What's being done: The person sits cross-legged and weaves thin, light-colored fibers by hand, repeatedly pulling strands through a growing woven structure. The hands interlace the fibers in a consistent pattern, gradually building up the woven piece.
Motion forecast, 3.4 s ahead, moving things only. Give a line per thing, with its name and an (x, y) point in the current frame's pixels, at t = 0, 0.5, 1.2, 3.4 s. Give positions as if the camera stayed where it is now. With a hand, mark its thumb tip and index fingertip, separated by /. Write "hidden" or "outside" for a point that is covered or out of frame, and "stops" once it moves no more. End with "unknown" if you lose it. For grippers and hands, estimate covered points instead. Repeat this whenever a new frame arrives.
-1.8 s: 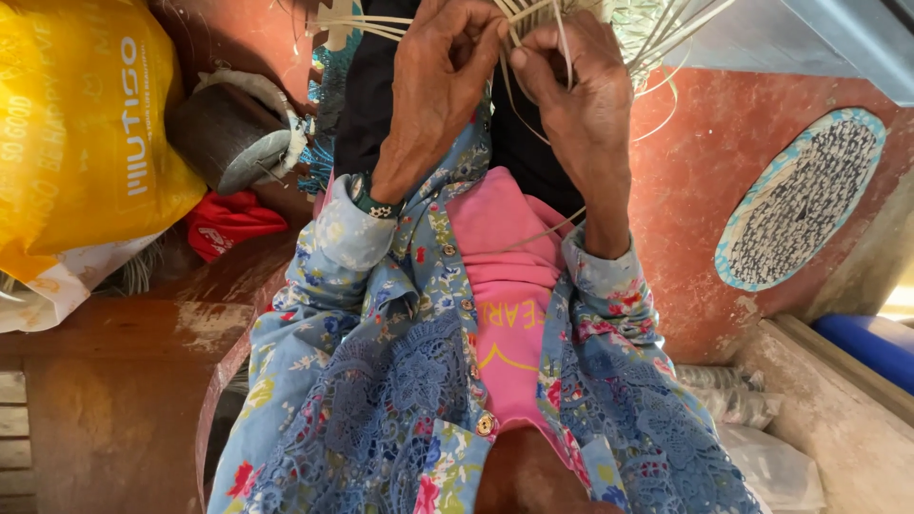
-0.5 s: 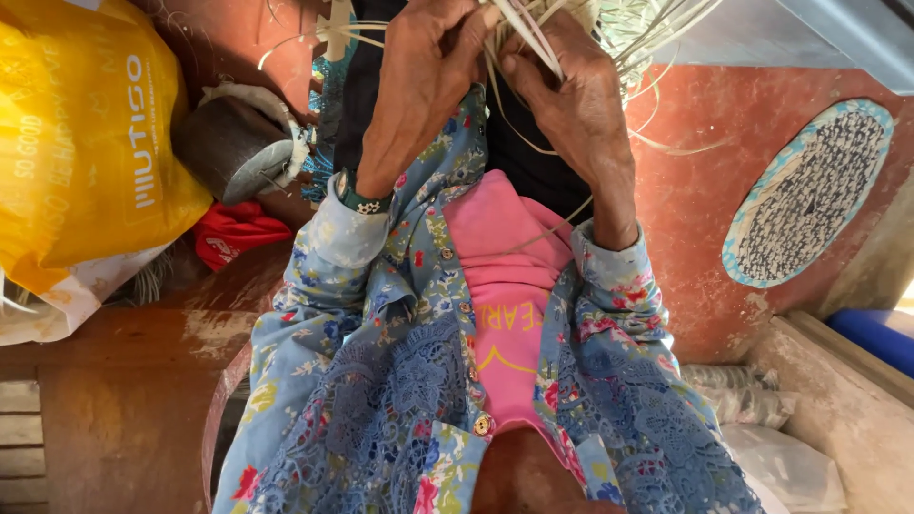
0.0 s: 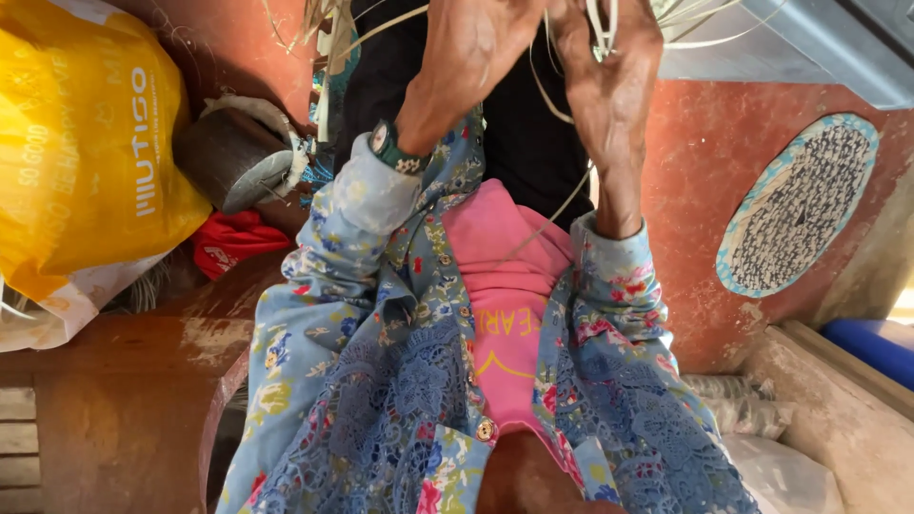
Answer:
woven straw piece with loose fibers: (571, 14) (546, 32) (564, 9) outside

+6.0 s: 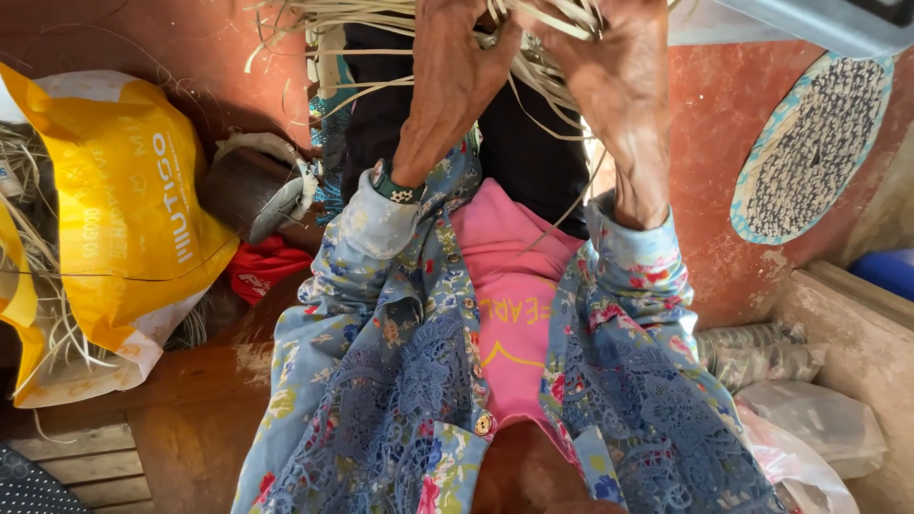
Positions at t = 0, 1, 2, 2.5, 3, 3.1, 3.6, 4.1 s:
left hand: (517, 11)/(507, 8) (523, 16)/(512, 33) (519, 29)/outside (515, 14)/outside (512, 9)/outside (507, 12)/outside (511, 4)/(513, 9) (514, 17)/(519, 6)
right hand: (548, 7)/outside (526, 45)/(548, 55) (520, 15)/(539, 44) unknown

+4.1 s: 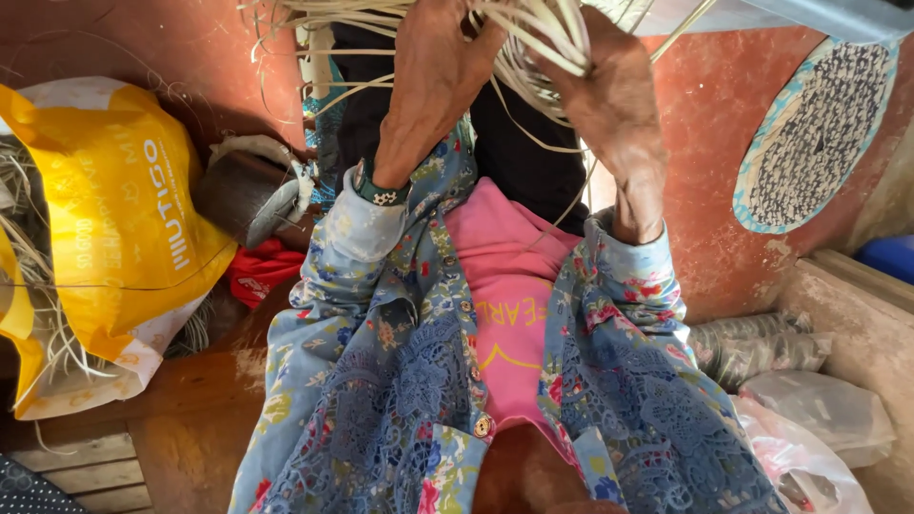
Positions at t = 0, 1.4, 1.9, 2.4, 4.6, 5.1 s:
left hand: (500, 14)/(504, 3) (508, 10)/outside (526, 20)/outside (522, 10)/outside (496, 22)/(494, 10) (502, 22)/(496, 1)

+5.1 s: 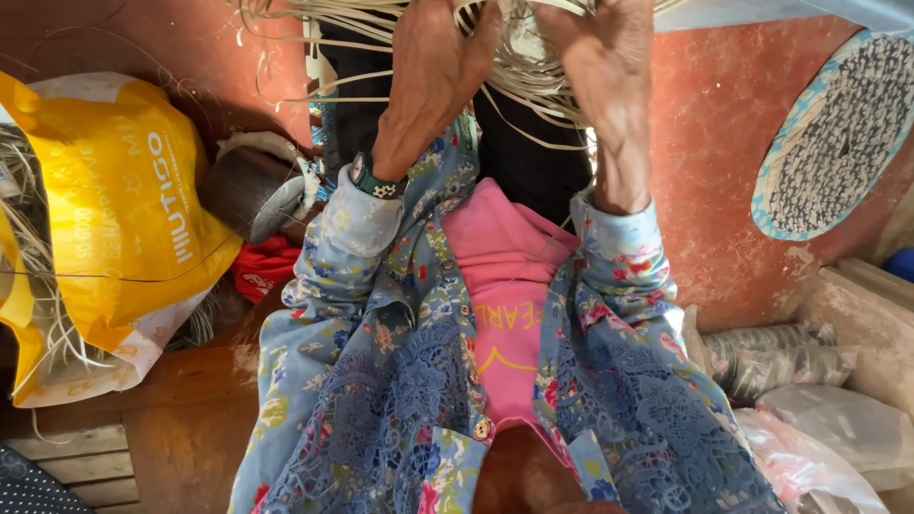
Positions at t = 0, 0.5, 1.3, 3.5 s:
woven straw piece with loose fibers: (526, 43) (528, 51) (544, 51) (528, 31)
left hand: (493, 4)/outside (504, 16)/outside (510, 27)/(502, 9) unknown

